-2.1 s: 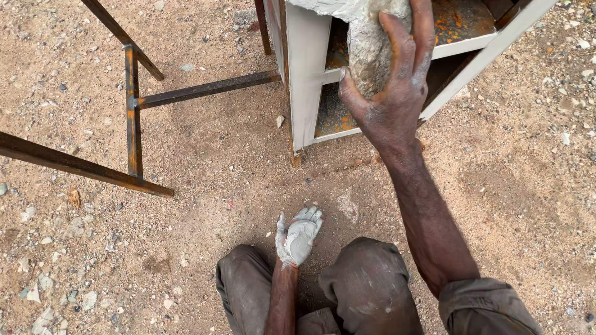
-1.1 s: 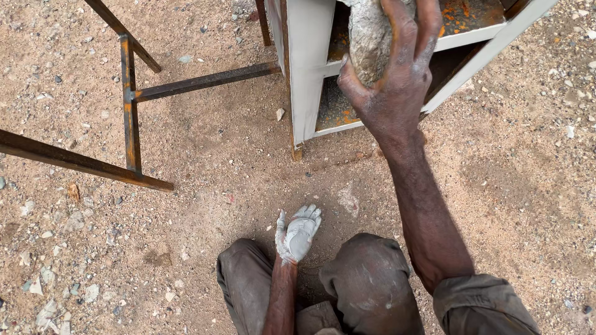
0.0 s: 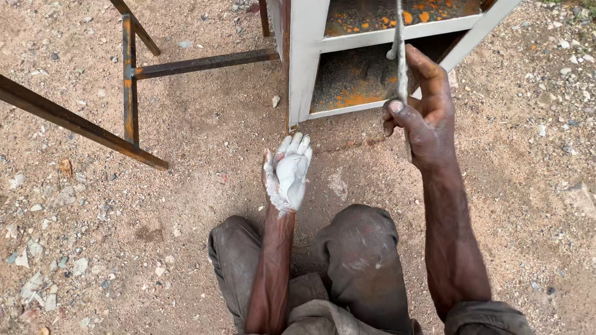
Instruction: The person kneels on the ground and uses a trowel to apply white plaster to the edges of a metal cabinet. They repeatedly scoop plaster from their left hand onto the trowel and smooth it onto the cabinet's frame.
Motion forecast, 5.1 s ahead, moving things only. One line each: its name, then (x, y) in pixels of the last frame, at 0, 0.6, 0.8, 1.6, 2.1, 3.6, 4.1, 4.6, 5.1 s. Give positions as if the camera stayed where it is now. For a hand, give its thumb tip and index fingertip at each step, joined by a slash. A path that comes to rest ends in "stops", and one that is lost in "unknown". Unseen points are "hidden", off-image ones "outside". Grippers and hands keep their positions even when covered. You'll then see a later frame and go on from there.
plaster-covered wide-blade trowel: (400, 65) (348, 158) (394, 108) (363, 19) (391, 152) (372, 143) (349, 166) (395, 148) (423, 2)
left hand: (267, 152)/(291, 136) (263, 133)/(295, 105) (259, 133)/(293, 109) (256, 156)/(287, 135) (257, 140)/(310, 114) (263, 140)/(305, 116) (283, 132)/(302, 116) (277, 131)/(301, 132) (287, 176)/(298, 169)
right hand: (394, 104)/(403, 64) (363, 191)/(349, 153) (406, 150)/(399, 102) (427, 63)/(378, 2) (410, 163)/(381, 149) (371, 173)/(359, 140) (359, 192)/(354, 153) (405, 167)/(379, 150) (403, 40)/outside

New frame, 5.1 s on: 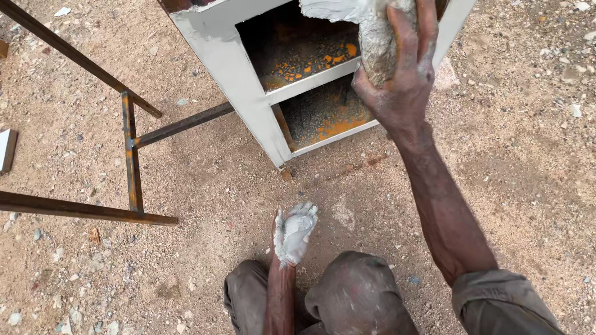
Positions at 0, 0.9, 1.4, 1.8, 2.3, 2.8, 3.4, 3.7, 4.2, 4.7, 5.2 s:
plaster-covered wide-blade trowel: (372, 24) (367, 16) (382, 29) (369, 13) (385, 24) outside outside (441, 2) outside outside (415, 35)
left hand: (290, 212)/(302, 201) (291, 213)/(316, 205) (290, 212)/(314, 205) (291, 215)/(314, 209) (287, 220)/(312, 211) (286, 222)/(310, 215) (291, 223)/(315, 218) (294, 220)/(318, 215) (296, 223)/(319, 219) (296, 217)/(320, 211) (301, 206)/(322, 201)
right hand: (366, 63)/(394, 15) (362, 60)/(385, 1) (376, 76)/(395, 23) (364, 60)/(388, 3) (378, 78)/(405, 25) (431, 38)/outside (416, 35)/outside (418, 49)/outside (407, 42)/outside (408, 48)/outside (414, 79)/(435, 19)

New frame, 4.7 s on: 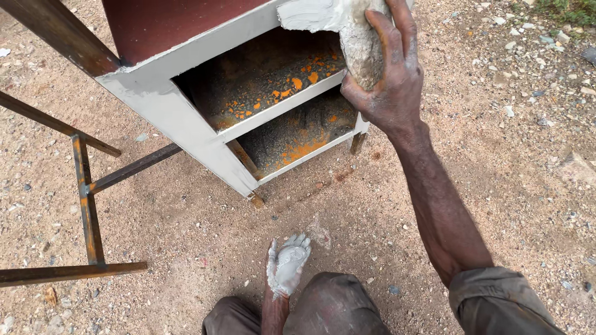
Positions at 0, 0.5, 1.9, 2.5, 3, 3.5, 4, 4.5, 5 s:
plaster-covered wide-blade trowel: (355, 30) (355, 64) (199, 138) (421, 17) (341, 201) (343, 212) (313, 247) (314, 244) (288, 239)
left hand: (273, 242)/(296, 233) (275, 231)/(296, 222) (231, 242)/(254, 213) (235, 236)/(261, 209) (250, 210)/(285, 180) (254, 214)/(290, 190) (250, 213)/(290, 191) (234, 214)/(274, 197) (251, 239)/(277, 209)
right hand: (352, 74)/(376, 26) (362, 102)/(369, 50) (259, 162)/(199, 131) (425, 59)/(417, 4) (363, 208)/(334, 202) (354, 226)/(337, 202) (339, 233)/(306, 258) (336, 232)/(308, 256) (313, 270)/(286, 237)

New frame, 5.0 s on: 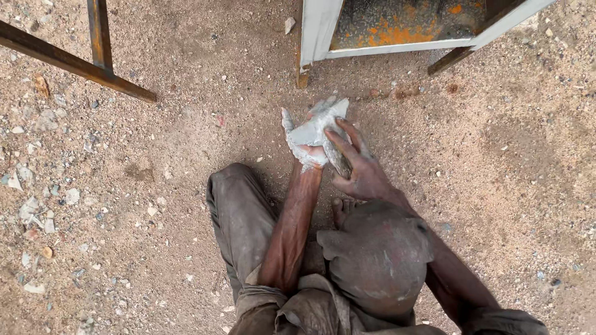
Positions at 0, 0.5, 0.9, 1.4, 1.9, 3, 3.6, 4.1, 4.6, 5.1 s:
plaster-covered wide-blade trowel: (328, 134) (356, 136) (364, 146) (389, 17) (373, 15) (390, 7) (396, 10) (379, 11) outside outside
left hand: (283, 118)/(324, 97) (288, 99)/(312, 83) (276, 92)/(306, 88) (269, 135)/(296, 132) (266, 143)/(294, 139) (274, 143)/(299, 140) (276, 146)/(299, 143) (276, 146)/(299, 143) (278, 144)/(302, 142) (279, 142)/(303, 140)
right hand: (339, 175)/(329, 131) (361, 166)/(360, 124) (377, 162)/(356, 142) (369, 65)/(412, 21) (350, 44)/(395, 4) (368, 41)/outside (370, 50)/(414, 14) (361, 46)/(401, 7) (371, 34)/outside (376, 42)/(421, 5)

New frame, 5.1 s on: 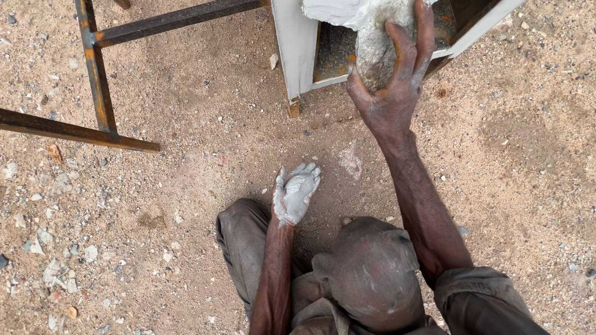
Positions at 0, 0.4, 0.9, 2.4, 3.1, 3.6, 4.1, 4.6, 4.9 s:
plaster-covered wide-blade trowel: (374, 28) (357, 43) (371, 34) (484, 14) (408, 103) (397, 152) (431, 130) (405, 28) (399, 37)
left hand: (280, 170)/(303, 165) (278, 174)/(301, 168) (281, 173)/(305, 166) (270, 154)/(300, 133) (252, 150)/(290, 118) (305, 119)/(332, 104) (287, 121)/(319, 117) (278, 169)/(308, 161) (290, 171)/(312, 166)
right hand: (356, 69)/(389, 34) (348, 78)/(375, 42) (357, 67)/(393, 25) (503, 72)/(500, 3) (422, 143)/(386, 99) (406, 174)/(395, 145) (444, 149)/(414, 131) (384, 54)/(430, 21) (380, 60)/(423, 30)

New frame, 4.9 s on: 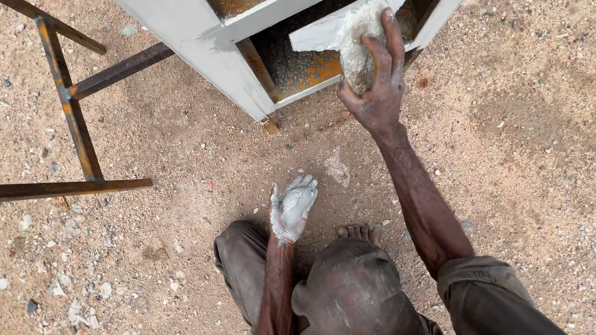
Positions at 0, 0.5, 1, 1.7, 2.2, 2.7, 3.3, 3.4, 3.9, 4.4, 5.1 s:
plaster-covered wide-blade trowel: (354, 40) (366, 23) (377, 35) (361, 36) (370, 27) (380, 42) (424, 14) (418, 10) outside (424, 3) (404, 1)
left hand: (278, 187)/(301, 177) (280, 184)/(307, 176) (286, 180)/(313, 172) (287, 184)/(313, 177) (285, 181)/(312, 173) (284, 180)/(313, 169) (281, 185)/(307, 178) (282, 187)/(307, 180) (294, 184)/(312, 177) stops
right hand: (344, 65)/(373, 32) (354, 53)/(389, 9) (362, 71)/(393, 32) (350, 70)/(379, 23) (354, 61)/(394, 11) (372, 87)/(393, 41) (405, 31)/outside (396, 22)/outside (414, 32)/outside (406, 31)/outside (384, 42)/outside

